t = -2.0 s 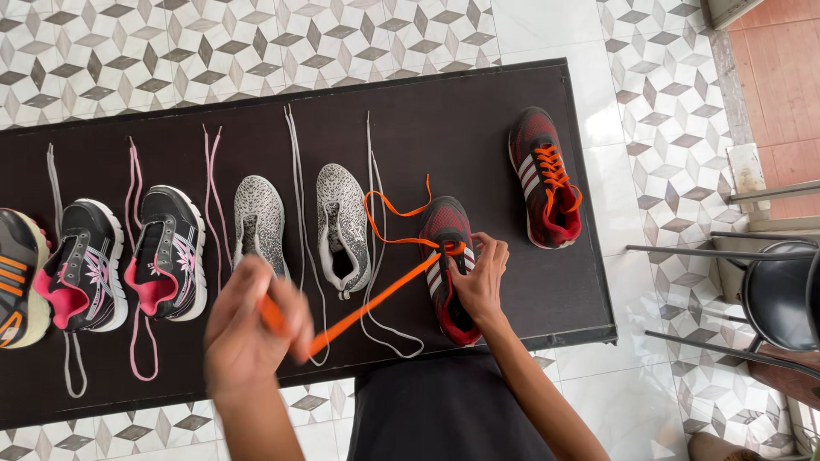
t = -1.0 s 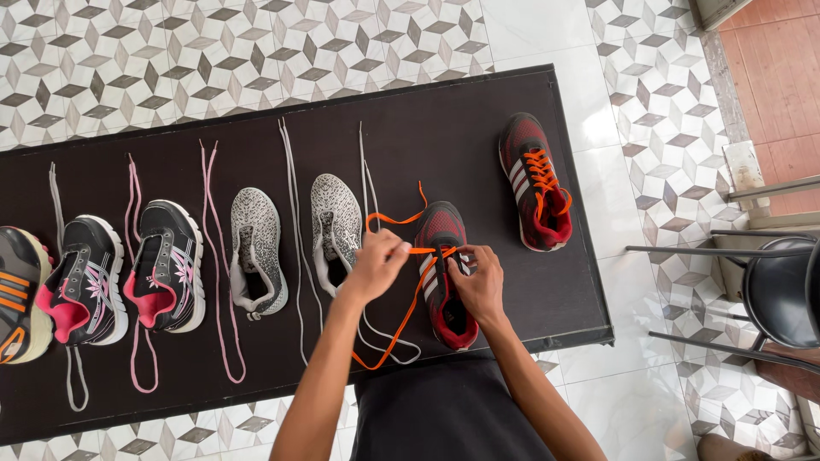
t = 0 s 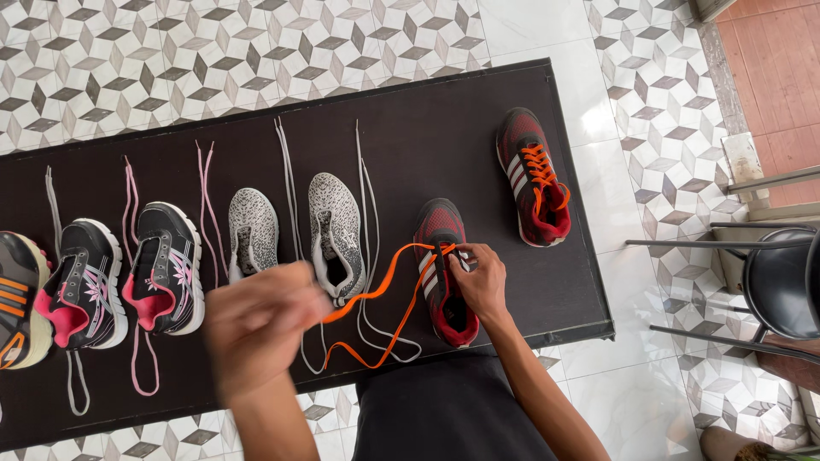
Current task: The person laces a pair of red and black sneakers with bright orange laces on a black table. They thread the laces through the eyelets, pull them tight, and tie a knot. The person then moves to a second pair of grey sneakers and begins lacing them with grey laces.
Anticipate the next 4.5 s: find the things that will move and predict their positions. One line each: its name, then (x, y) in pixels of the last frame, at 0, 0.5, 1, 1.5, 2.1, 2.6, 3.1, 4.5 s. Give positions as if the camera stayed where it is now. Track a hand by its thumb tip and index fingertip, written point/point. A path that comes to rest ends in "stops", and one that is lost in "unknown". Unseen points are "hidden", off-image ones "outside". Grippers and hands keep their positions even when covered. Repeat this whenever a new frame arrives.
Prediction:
orange shoelace: (418, 254) (438, 252) (447, 247) (430, 248) (439, 248) (437, 248) (440, 246) (464, 251)
left hand: (293, 318)/(299, 303) (438, 257)/(441, 247) (448, 252)/(445, 244) (440, 259)/(435, 257) (446, 256)/(443, 254) (448, 253)/(445, 255) (448, 254)/(445, 254) (451, 266)/(440, 244)
right hand: (451, 256)/(458, 247) (448, 261)/(457, 250) (460, 253)/(460, 248) (460, 253)/(460, 249) (459, 254)/(459, 250) (462, 251)/(460, 246) (459, 253)/(459, 248) (672, 226)/(665, 234)

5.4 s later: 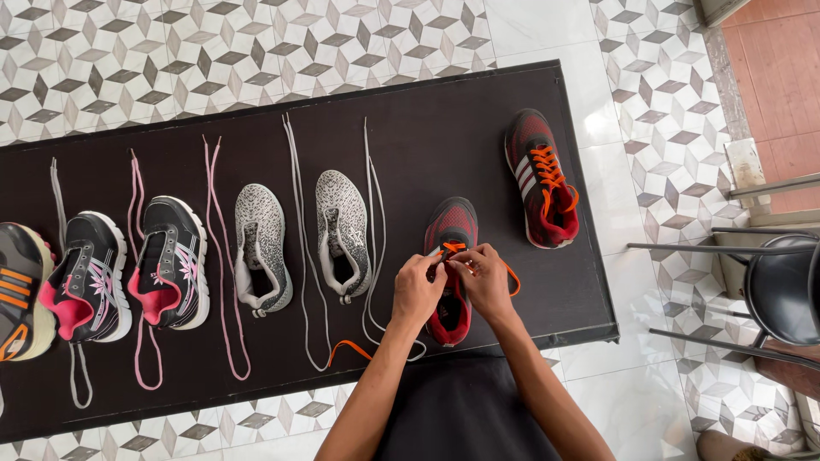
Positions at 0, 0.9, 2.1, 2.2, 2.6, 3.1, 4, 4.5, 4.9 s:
orange shoelace: (454, 250) (455, 249) (425, 278) (426, 285) (428, 268) (436, 258) (421, 266) (423, 267) (429, 275)
left hand: (442, 264)/(439, 258) (441, 264)/(440, 256) (303, 323)/(309, 324) (313, 395)/(319, 392) (418, 265)/(419, 260) (430, 269)/(419, 273) (414, 255)/(411, 273) (273, 288)/(267, 306) (264, 368)/(238, 378)
right hand: (453, 262)/(454, 257) (450, 261)/(451, 256) (449, 275)/(472, 248) (450, 273)/(473, 249) (454, 268)/(465, 260) stops

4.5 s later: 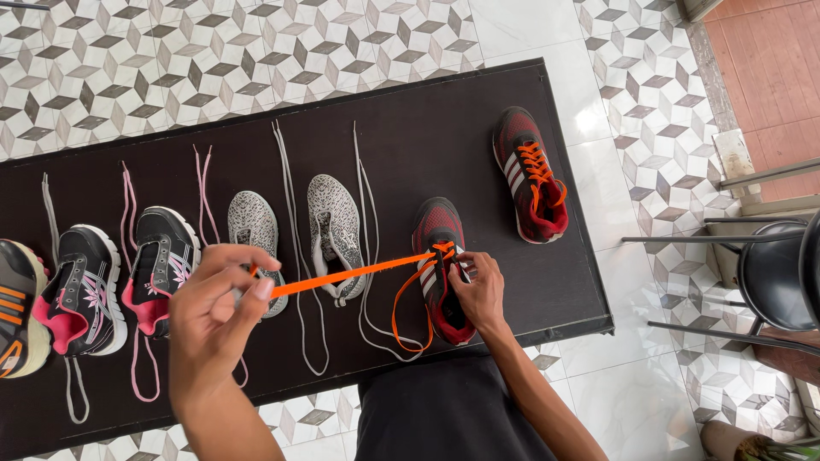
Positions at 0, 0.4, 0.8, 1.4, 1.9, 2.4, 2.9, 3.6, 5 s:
orange shoelace: (416, 260) (422, 264) (437, 254) (443, 250) (441, 249) (442, 253) (454, 256) (447, 249) (443, 250)
left hand: (270, 286)/(265, 304) (264, 359)/(239, 371) (427, 262)/(432, 257) (448, 261)/(438, 265) (450, 259)/(435, 270) (452, 262)/(438, 269) (449, 275)/(433, 250) (443, 273)/(435, 263) (434, 268)/(432, 262)
right hand: (452, 265)/(459, 258) (452, 266)/(460, 259) (452, 265)/(457, 258) (460, 260)/(458, 253) (462, 259)/(461, 254) (461, 260)/(459, 256) (622, 213)/(620, 220) (476, 260)/(473, 255) (445, 264)/(451, 254)

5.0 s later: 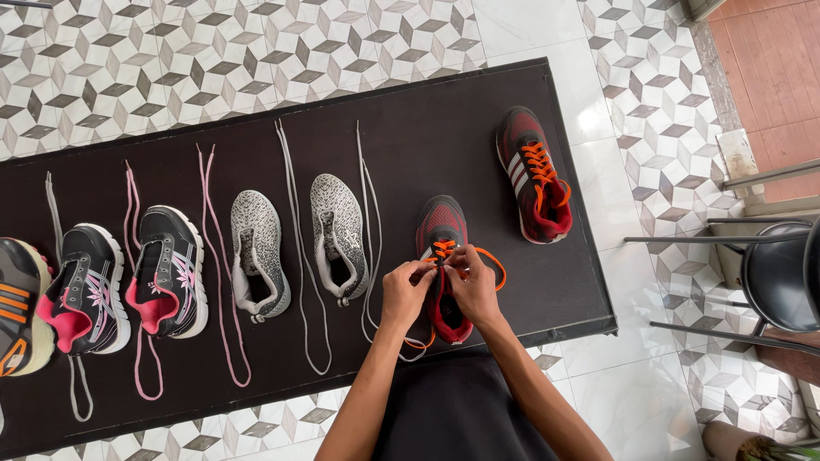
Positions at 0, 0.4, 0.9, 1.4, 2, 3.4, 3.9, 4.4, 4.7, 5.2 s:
orange shoelace: (445, 251) (435, 263) (432, 274) (434, 264) (429, 270) (440, 253) (446, 254) (441, 253) (440, 252) (448, 251)
left hand: (435, 270)/(433, 263) (378, 267)/(384, 265) (416, 298)/(422, 293) (412, 257)/(403, 276) (304, 307)/(295, 327) (451, 267)/(447, 265) (460, 271)/(458, 266) (454, 270)/(449, 266) stops
right hand: (446, 266)/(452, 255) (456, 291)/(472, 250) (456, 285)/(467, 258) (454, 283)/(462, 264) (451, 282)/(459, 266) (464, 270)/(462, 264) stops

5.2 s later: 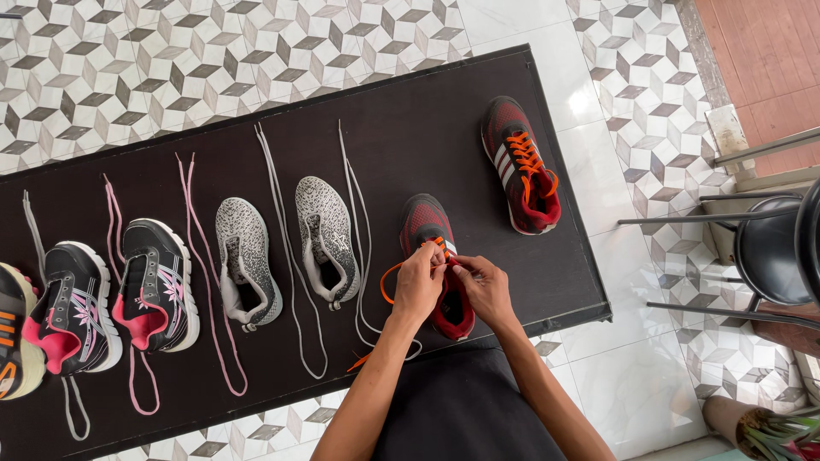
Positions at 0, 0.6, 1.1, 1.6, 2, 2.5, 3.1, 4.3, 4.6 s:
orange shoelace: (438, 247) (434, 246) (437, 251) (439, 258) (440, 253) (436, 250) (435, 251) (427, 269) (429, 254)
left hand: (444, 264)/(440, 261) (448, 262)/(436, 269) (443, 267)/(437, 267) (437, 275)/(415, 261) (438, 281)/(426, 272) (426, 279)/(424, 271) (430, 280)/(426, 272) (386, 347)/(395, 347) (416, 268)/(411, 252)
right hand: (456, 266)/(453, 256) (457, 267)/(453, 259) (456, 264)/(456, 260) (617, 212)/(614, 213) (541, 236)/(534, 229) (440, 275)/(439, 268) (436, 275)/(437, 266) (448, 281)/(460, 257) (444, 280)/(453, 263)

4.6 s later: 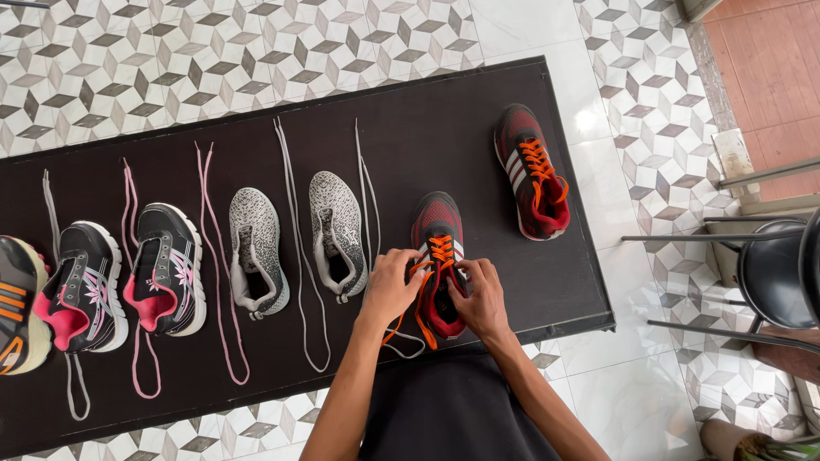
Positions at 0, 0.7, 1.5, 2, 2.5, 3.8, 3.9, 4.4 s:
orange shoelace: (437, 255) (432, 266) (437, 259) (431, 265) (433, 265) (438, 249) (440, 250) (450, 267)
left hand: (423, 268)/(419, 252) (326, 323)/(326, 340) (417, 268)/(416, 251) (350, 302)/(351, 324) (378, 322)/(344, 336) (454, 272)/(446, 275) (455, 275)/(447, 276) (441, 287)/(426, 268)
right hand: (450, 281)/(459, 266) (453, 279)/(456, 268) (453, 278)/(457, 268) (454, 280)/(458, 269) (452, 279)/(457, 270) (464, 271)/(461, 267) (465, 269)/(462, 267) (590, 226)/(583, 225)

